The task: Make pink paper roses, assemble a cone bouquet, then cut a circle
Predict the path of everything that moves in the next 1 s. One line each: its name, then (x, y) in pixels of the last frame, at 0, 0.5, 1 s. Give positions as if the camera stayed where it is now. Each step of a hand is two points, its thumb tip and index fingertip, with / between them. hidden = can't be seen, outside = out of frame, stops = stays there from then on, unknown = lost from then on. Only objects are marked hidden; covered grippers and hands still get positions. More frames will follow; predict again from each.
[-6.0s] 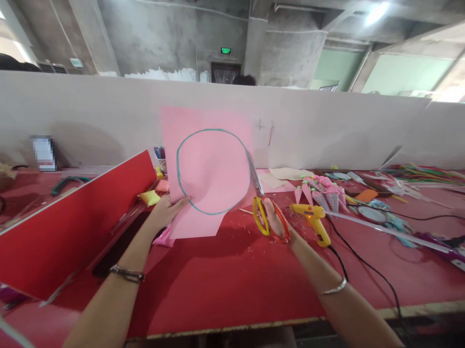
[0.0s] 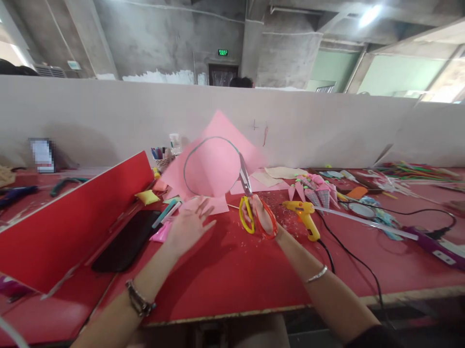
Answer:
pink paper sheet with drawn circle: (213, 168) (231, 192) (238, 176)
left hand: (191, 202)/(200, 194) (244, 213)/(255, 249) (227, 205)/(231, 211)

